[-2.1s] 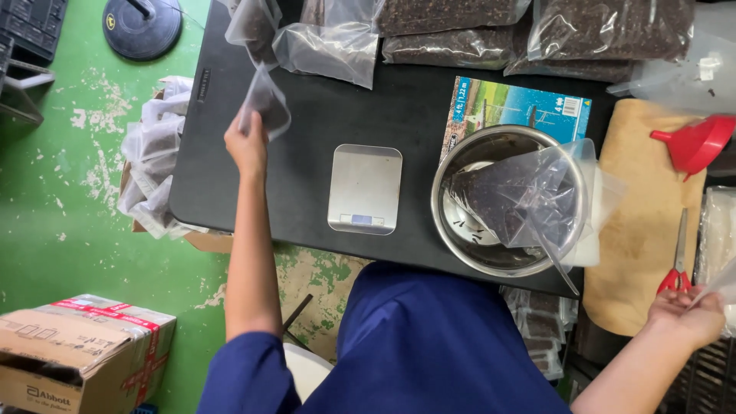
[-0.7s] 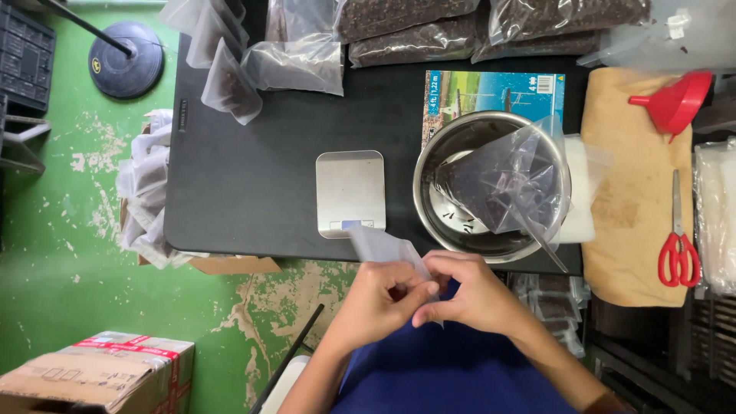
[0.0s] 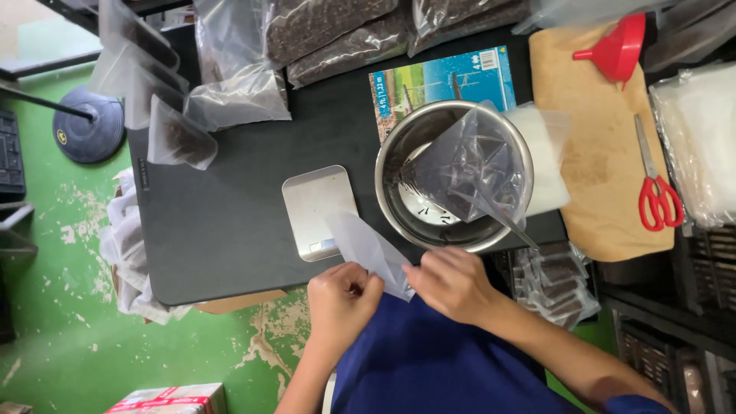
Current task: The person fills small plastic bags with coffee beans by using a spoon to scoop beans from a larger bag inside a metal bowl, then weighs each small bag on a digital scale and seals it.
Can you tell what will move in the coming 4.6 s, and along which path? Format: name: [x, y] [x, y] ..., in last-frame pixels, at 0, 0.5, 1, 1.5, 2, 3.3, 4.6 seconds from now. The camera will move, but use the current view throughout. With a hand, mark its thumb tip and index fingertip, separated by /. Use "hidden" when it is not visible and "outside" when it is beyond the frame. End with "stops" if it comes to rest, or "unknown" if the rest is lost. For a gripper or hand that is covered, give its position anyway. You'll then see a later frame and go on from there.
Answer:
small translucent zip pouch: [371, 253] [396, 256] [470, 248] [480, 246] [497, 244] [450, 255] [455, 215]
long metal spoon: [497, 214] [497, 214] [497, 214] [497, 214] [497, 214] [525, 175] [511, 143]
large open clear bag of beans: [469, 170] [469, 170] [469, 170] [469, 170] [469, 170] [469, 170] [494, 161]
left hand: [365, 279]/[353, 300] [461, 279]/[449, 300] [414, 239]/[380, 223] [411, 250]/[410, 258] [432, 265]/[430, 262] [411, 230]/[437, 215] [419, 203]/[440, 187]
right hand: [405, 267]/[425, 280] [442, 272]/[431, 250] [508, 277]/[502, 226] [528, 274]/[521, 216] [557, 262]/[530, 212] [566, 190]/[549, 183] [530, 117]/[515, 136]

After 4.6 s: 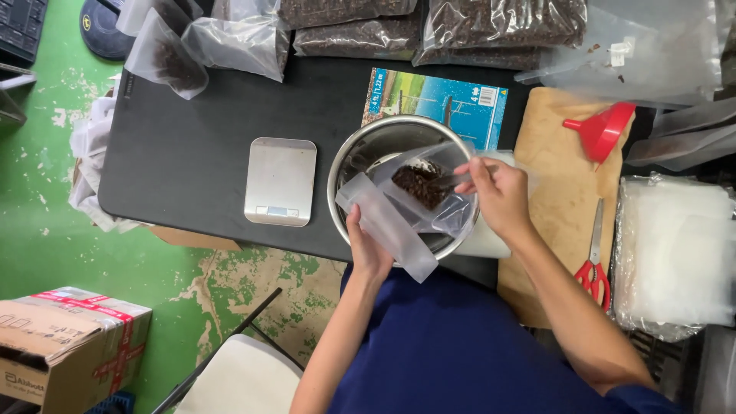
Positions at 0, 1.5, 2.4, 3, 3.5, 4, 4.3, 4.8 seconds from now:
small translucent zip pouch: [386, 227] [363, 216] [378, 221] [386, 215] [371, 207] [376, 207] [389, 202] [362, 212]
long metal spoon: [460, 179] [528, 192] [440, 184] [464, 189] [501, 180] [536, 183] [510, 197] [482, 192]
large open clear bag of beans: [428, 187] [441, 199] [418, 194] [430, 197] [449, 206] stops
left hand: [354, 202]/[386, 197] [398, 243]/[362, 177] [366, 205]/[350, 183] [383, 193]/[358, 168] [397, 232]/[350, 175] [404, 231]/[373, 171] [427, 225]/[386, 159] [364, 211]/[339, 177]
right hand: [474, 159]/[458, 172] [618, 175]/[579, 186] [436, 190]/[434, 180] [496, 171]/[474, 183] [577, 165]/[547, 173] [627, 170]/[594, 182] [589, 198]/[545, 197] [496, 199]/[486, 205]

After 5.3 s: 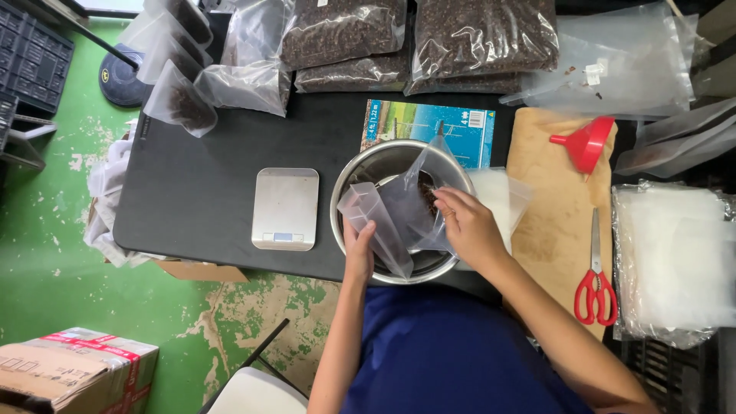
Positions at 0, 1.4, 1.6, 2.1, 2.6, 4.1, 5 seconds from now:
small translucent zip pouch: [375, 228] [391, 215] [390, 215] [384, 220] [259, 200] stops
long metal spoon: [437, 193] [524, 203] [504, 212] [515, 237] [530, 233] [499, 208] [330, 190]
large open clear bag of beans: [421, 198] [438, 204] [438, 204] [438, 204] [438, 204] [425, 206] [393, 210]
left hand: [377, 218]/[348, 195] [409, 241]/[376, 184] [418, 243]/[380, 182] [407, 242]/[362, 192] [276, 198]/[226, 198] [377, 208]/[366, 202] [251, 289]/[255, 266]
right hand: [437, 201]/[434, 194] [616, 199]/[585, 211] [591, 208]/[559, 215] [585, 307]/[558, 271] [601, 270]/[573, 255] [565, 202]/[541, 209] [381, 166]/[371, 177]

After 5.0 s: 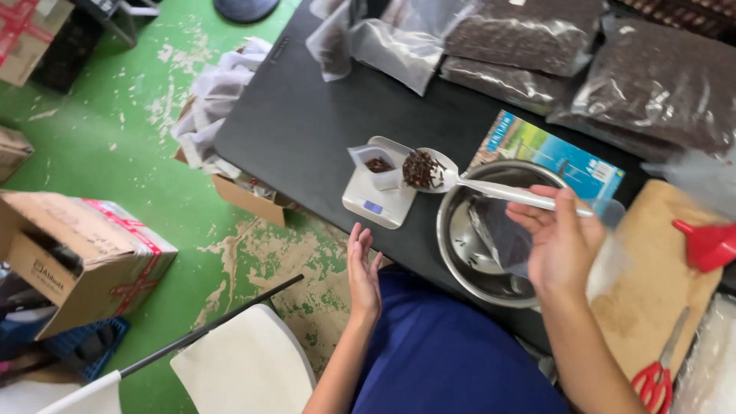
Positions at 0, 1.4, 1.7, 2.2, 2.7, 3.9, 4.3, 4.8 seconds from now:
long metal spoon: [489, 189] [650, 308] [552, 254] [573, 265] [619, 283] [621, 290] [530, 249] [609, 293]
left hand: [355, 246]/[358, 226] [317, 192]/[322, 182] [323, 195]/[330, 185] [338, 199]/[344, 189] [342, 196]/[347, 189] [456, 226]/[462, 232] [485, 204]/[474, 210] [483, 209]/[470, 210]
right hand: [563, 189]/[538, 194] [685, 379]/[669, 357] [581, 252]/[567, 247] [634, 301]/[620, 299] [701, 358]/[678, 334] [681, 340]/[666, 323] [557, 252]/[542, 248] [686, 347]/[666, 346]

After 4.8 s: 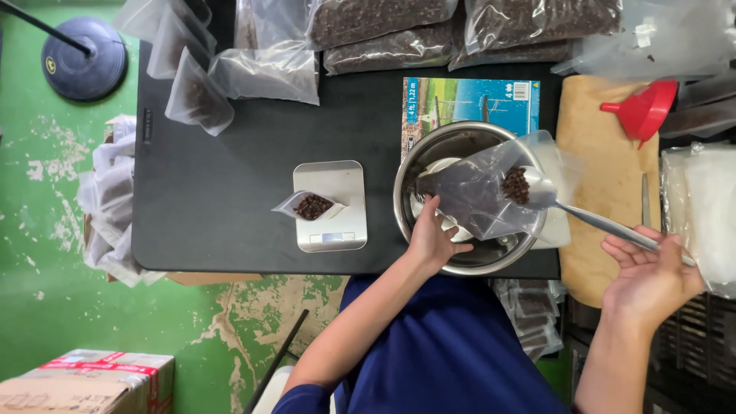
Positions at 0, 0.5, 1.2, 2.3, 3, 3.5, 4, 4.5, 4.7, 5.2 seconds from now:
long metal spoon: [587, 216] [601, 219] [572, 212] [553, 203] [354, 215] [427, 273] [445, 250] [454, 247] [451, 248] [441, 253]
left hand: [438, 196]/[426, 196] [428, 209]/[427, 212] [460, 250]/[468, 250] [391, 256]/[402, 257] [351, 274]/[361, 269] [427, 248]/[446, 256] [450, 230]/[465, 245] [461, 229]/[478, 246] [460, 231]/[477, 248] [449, 237]/[466, 253]
right hand: [675, 238]/[657, 243] [687, 249]/[657, 245] [650, 226]/[622, 230] [650, 231]/[623, 222] [411, 240]/[399, 229] [489, 353]/[472, 315] [500, 187]/[490, 207] [490, 196]/[484, 207] [485, 208]/[482, 209] [483, 222]/[494, 205]

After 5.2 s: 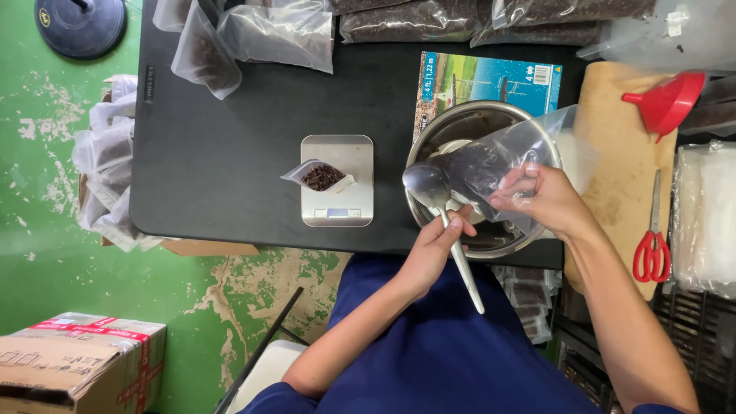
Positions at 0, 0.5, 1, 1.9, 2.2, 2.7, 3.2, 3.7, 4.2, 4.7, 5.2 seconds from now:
long metal spoon: [450, 232] [446, 238] [446, 235] [471, 198] [477, 201] [512, 205] [607, 251] [570, 197] [574, 205] [650, 241] [493, 203]
large open clear bag of beans: [506, 167] [506, 164] [503, 175] [515, 179] [515, 179] [515, 179] [515, 179] [515, 179] [507, 176] stops
left hand: [459, 217]/[475, 234] [455, 222]/[471, 235] [458, 223]/[474, 232] [480, 182]/[496, 188] [487, 187]/[505, 189] [525, 175]/[551, 164] [622, 247]/[646, 249] [445, 196]/[449, 199] [457, 179]/[461, 186] [446, 198]/[455, 209] [391, 227]/[417, 223]
right hand: [493, 205]/[505, 188] [500, 197]/[516, 187] [546, 172]/[570, 178] [695, 9]/outside outside [548, 268]/[583, 214] [598, 312]/[612, 265] [584, 197]/[571, 190] [596, 197]/[570, 199] [695, 253]/[665, 256] [536, 203]/[510, 210]

